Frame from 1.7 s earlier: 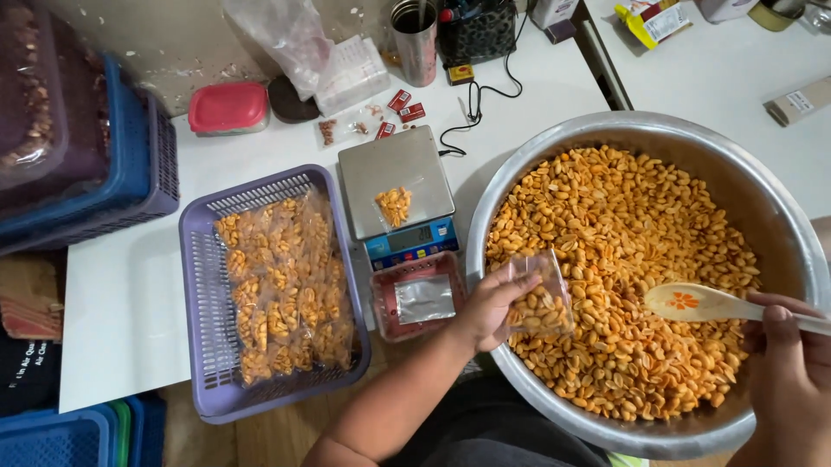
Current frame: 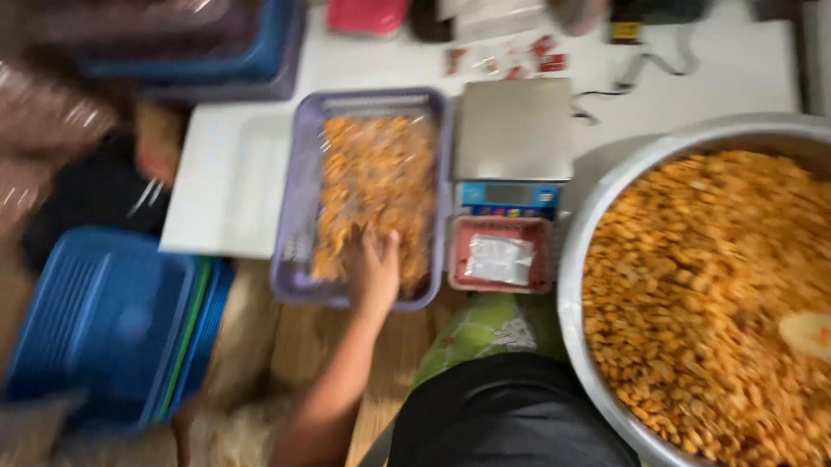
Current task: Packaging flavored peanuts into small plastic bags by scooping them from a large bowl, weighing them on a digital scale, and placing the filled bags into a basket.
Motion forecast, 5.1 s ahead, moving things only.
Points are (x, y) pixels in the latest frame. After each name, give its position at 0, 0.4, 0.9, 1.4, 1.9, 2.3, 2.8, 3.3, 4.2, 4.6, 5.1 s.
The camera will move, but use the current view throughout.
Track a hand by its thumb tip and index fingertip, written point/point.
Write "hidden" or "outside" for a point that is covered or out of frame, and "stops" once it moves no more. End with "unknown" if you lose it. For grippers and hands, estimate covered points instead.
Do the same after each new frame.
cream plastic spoon: hidden outside outside (775, 322) outside (822, 324) (821, 321) (803, 313) outside outside outside
small clear peanut bag: hidden hidden (549, 221) (672, 317) (620, 215) (517, 153) (517, 153) (517, 153) (516, 161) (516, 164) (329, 242)
small clear peanut bag: hidden hidden hidden hidden hidden hidden (497, 223) (645, 321) (566, 127) (514, 129) (514, 129)
left hand: (398, 232)/(380, 229) (461, 246)/(474, 229) (557, 229)/(579, 234) (677, 334)/(671, 322) (606, 219)/(617, 219) (515, 231)/(517, 222) (513, 228)/(516, 212) (656, 318)/(654, 318) (569, 114)/(569, 119) (538, 173)/(532, 167) (340, 227)/(337, 226)

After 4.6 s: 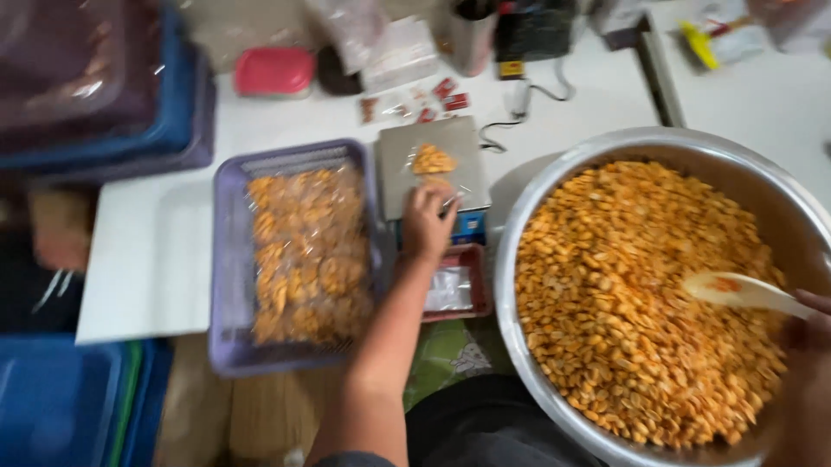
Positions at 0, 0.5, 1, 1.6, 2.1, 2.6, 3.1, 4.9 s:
cream plastic spoon: (747, 293) (738, 274) (732, 262) (725, 284) (675, 279) (704, 273) (737, 303) (743, 321)
small clear peanut bag: (436, 193) (267, 298) hidden hidden hidden hidden hidden hidden
small clear peanut bag: hidden hidden hidden (468, 246) (584, 307) (560, 295) (450, 146) (421, 183)
left hand: (458, 199)/(451, 194) (275, 281)/(274, 280) (444, 280)/(438, 266) (475, 250)/(497, 247) (596, 315)/(588, 313) (556, 300)/(573, 298) (465, 175)/(456, 151) (457, 196)/(430, 175)

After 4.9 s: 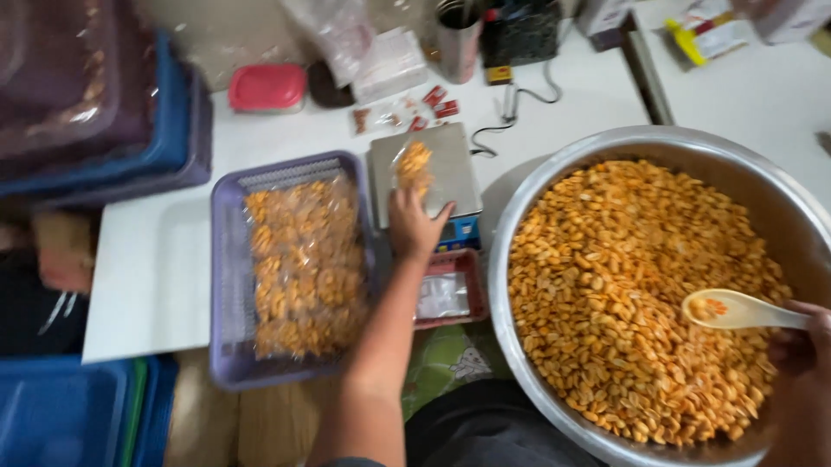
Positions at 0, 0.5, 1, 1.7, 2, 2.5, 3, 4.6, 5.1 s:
cream plastic spoon: (747, 311) hidden hidden (721, 290) (700, 287) (660, 284) (727, 285) (744, 297) (746, 292)
small clear peanut bag: (413, 160) (415, 153) (415, 153) (415, 153) (415, 153) (415, 153) (415, 153) (502, 241) (399, 165)
small clear peanut bag: (415, 189) (265, 301) hidden hidden hidden hidden hidden hidden hidden
small clear peanut bag: hidden hidden hidden (482, 248) (533, 277) (610, 308) (497, 222) (414, 197) (414, 197)
left hand: (451, 200)/(424, 180) (274, 298)/(276, 302) (433, 277)/(428, 267) (485, 253)/(505, 239) (550, 285)/(556, 287) (613, 333)/(614, 310) (495, 224)/(504, 226) (510, 244)/(515, 239) (391, 161)/(377, 149)

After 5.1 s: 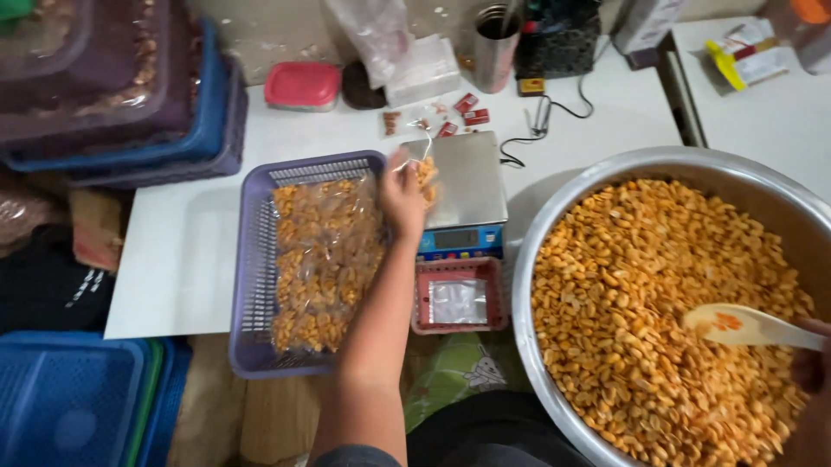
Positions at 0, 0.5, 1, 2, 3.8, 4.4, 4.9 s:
cream plastic spoon: (759, 323) (761, 320) (715, 271) (683, 302) hidden (724, 282) (720, 293)
small clear peanut bag: (418, 169) (372, 184) hidden hidden hidden hidden hidden
small clear peanut bag: (433, 200) (433, 200) (433, 200) (433, 200) (364, 179) hidden hidden
small clear peanut bag: hidden hidden hidden (610, 320) (448, 178) stops
left hand: (411, 164)/(399, 152) (407, 177)/(377, 164) (455, 298)/(450, 293) (613, 329)/(613, 322) (384, 200)/(371, 174) (447, 288)/(455, 284) (535, 277)/(554, 283)

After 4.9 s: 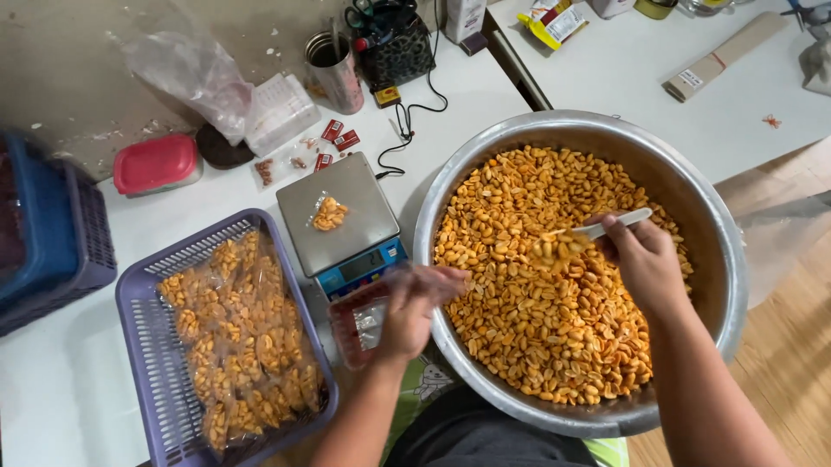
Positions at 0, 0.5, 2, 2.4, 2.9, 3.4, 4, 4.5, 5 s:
cream plastic spoon: (587, 233) (535, 266) (653, 258) (650, 261) (621, 265) (627, 267) (626, 263) (627, 264) (635, 266)
small clear peanut bag: (328, 213) (328, 213) (494, 301) (402, 228) (323, 212) (323, 212) (323, 212) (323, 212) (406, 227)
small clear peanut bag: (422, 282) (503, 288) (317, 245) (317, 245) (335, 252) (465, 299) (491, 329) (360, 273) (315, 228)
left hand: (429, 280)/(448, 280) (508, 307)/(503, 287) (493, 288)/(504, 284) (412, 226)/(414, 219) (342, 259)/(339, 257) (464, 284)/(476, 270) (497, 311)/(513, 300) (382, 271)/(389, 264) (404, 224)/(394, 212)
right hand: (611, 219)/(588, 227) (562, 261)/(536, 257) (699, 251)/(678, 249) (691, 256)/(673, 251) (645, 257)/(630, 255) (656, 258)/(640, 256) (654, 254)/(639, 252) (658, 254)/(641, 252) (666, 258)/(650, 256)

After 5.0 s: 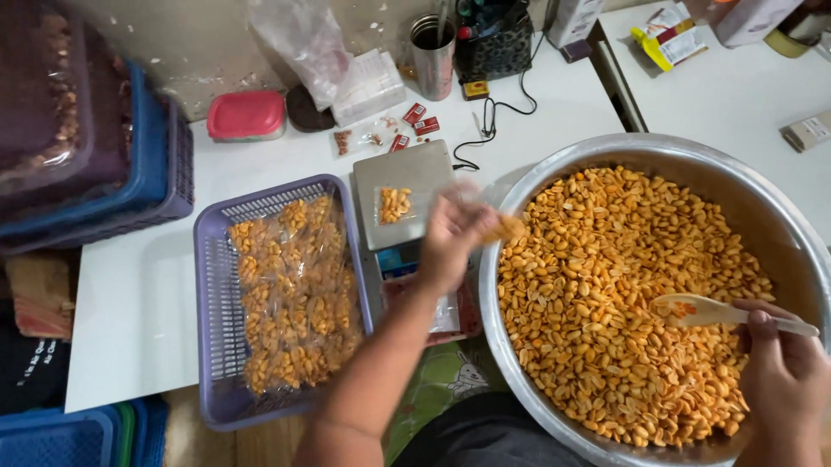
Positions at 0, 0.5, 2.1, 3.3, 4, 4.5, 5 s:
cream plastic spoon: (718, 313) (722, 314) (706, 259) (653, 258) (642, 257) (678, 271) (678, 276)
small clear peanut bag: (491, 221) (556, 314) (398, 170) (398, 170) (398, 170) (398, 170) (510, 237)
small clear peanut bag: (393, 204) (393, 204) (307, 203) hidden hidden hidden hidden
small clear peanut bag: hidden hidden hidden (523, 301) (565, 302) (482, 247) (403, 194)
left hand: (487, 217)/(478, 203) (553, 305)/(567, 282) (322, 212)/(302, 189) (507, 280)/(522, 299) (571, 318)/(577, 285) (412, 206)/(413, 183) (497, 231)/(515, 225)
right hand: (759, 311)/(739, 305) (763, 310)/(747, 305) (743, 277)/(743, 245) (684, 248)/(663, 249) (685, 249)/(656, 245) (724, 264)/(701, 259) (724, 276)/(701, 268)

